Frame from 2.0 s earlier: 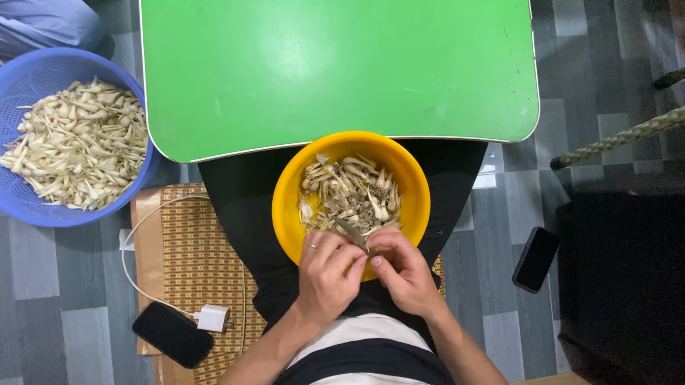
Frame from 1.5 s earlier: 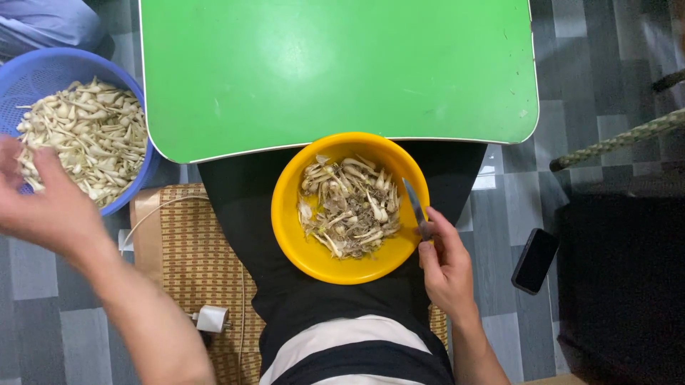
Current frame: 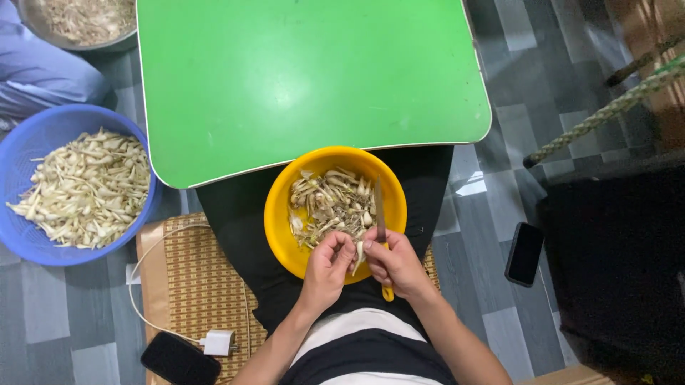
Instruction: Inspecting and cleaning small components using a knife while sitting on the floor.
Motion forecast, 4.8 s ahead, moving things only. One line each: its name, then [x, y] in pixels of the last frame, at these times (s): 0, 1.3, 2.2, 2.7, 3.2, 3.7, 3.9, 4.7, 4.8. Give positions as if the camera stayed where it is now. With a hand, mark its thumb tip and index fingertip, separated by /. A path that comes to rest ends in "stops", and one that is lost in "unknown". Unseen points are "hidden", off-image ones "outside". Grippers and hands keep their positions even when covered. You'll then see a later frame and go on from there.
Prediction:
small knife with yellow handle: [382, 233] [377, 249] [384, 240] [377, 244] [363, 252] [348, 260] stops
small white shallot bulb: [359, 252] [345, 251] [359, 247] [351, 247] [332, 246] stops
left hand: [352, 242]/[355, 252] [348, 254]/[346, 261] [316, 239]/[325, 234] [345, 258]/[349, 248] [336, 250]/[341, 247] [340, 257]/[339, 263] [338, 260]/[336, 267] [337, 255]/[341, 243] [336, 253]/[341, 239]
right hand: [363, 243]/[363, 244] [349, 265]/[349, 247] [367, 254]/[368, 257] [361, 251]/[358, 255] [374, 273]/[360, 246] [362, 277]/[355, 245] [362, 278]/[354, 245] [362, 286]/[353, 252] [362, 286]/[353, 252]

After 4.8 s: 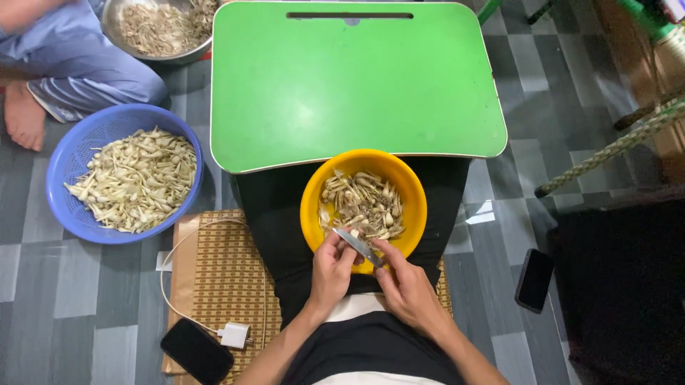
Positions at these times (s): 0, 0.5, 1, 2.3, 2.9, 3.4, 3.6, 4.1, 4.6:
small knife with yellow handle: [365, 250] [368, 249] [371, 250] [369, 252] [360, 243] [374, 233] [370, 254] [368, 252] [373, 248]
small white shallot bulb: [352, 235] [349, 239] [346, 239] [341, 249] [347, 253] [353, 250] [349, 251] [349, 252] [354, 243]
left hand: [357, 241]/[361, 230] [355, 241]/[356, 245] [352, 238]/[352, 247] [364, 248]/[355, 241] [370, 251]/[362, 243] [368, 251]/[364, 246] [367, 252]/[362, 245] [368, 249]/[359, 242] [357, 244]/[348, 249]
right hand: [380, 271]/[373, 240] [383, 267]/[376, 238] [387, 269]/[376, 242] [389, 268]/[377, 238] [379, 257]/[367, 229] [389, 242]/[374, 215] [387, 266]/[372, 235] [384, 265]/[371, 236] [388, 267]/[375, 242]

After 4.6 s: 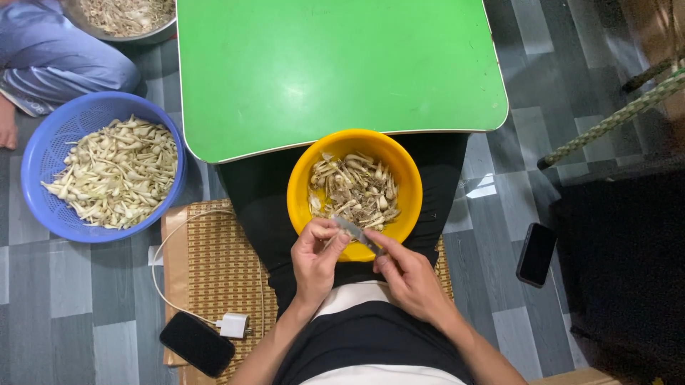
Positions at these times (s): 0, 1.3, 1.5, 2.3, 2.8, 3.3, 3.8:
small knife with yellow handle: [364, 238] [356, 248] [350, 232] [354, 255] [355, 255] [368, 222] [347, 241]
small white shallot bulb: [342, 235] [342, 245] [347, 246] [344, 243] [338, 239] [346, 247] [350, 248]
left hand: [346, 236]/[337, 242] [347, 243]/[337, 255] [357, 243]/[347, 251] [351, 248]/[339, 255] [342, 244]/[329, 258] [355, 250]/[345, 254] [357, 252]/[345, 256]
right hand: [381, 258]/[366, 232] [373, 264]/[357, 231] [365, 248]/[351, 217] [370, 270]/[355, 239] [373, 271]/[356, 242] [384, 236]/[374, 201] [368, 260]/[352, 241]

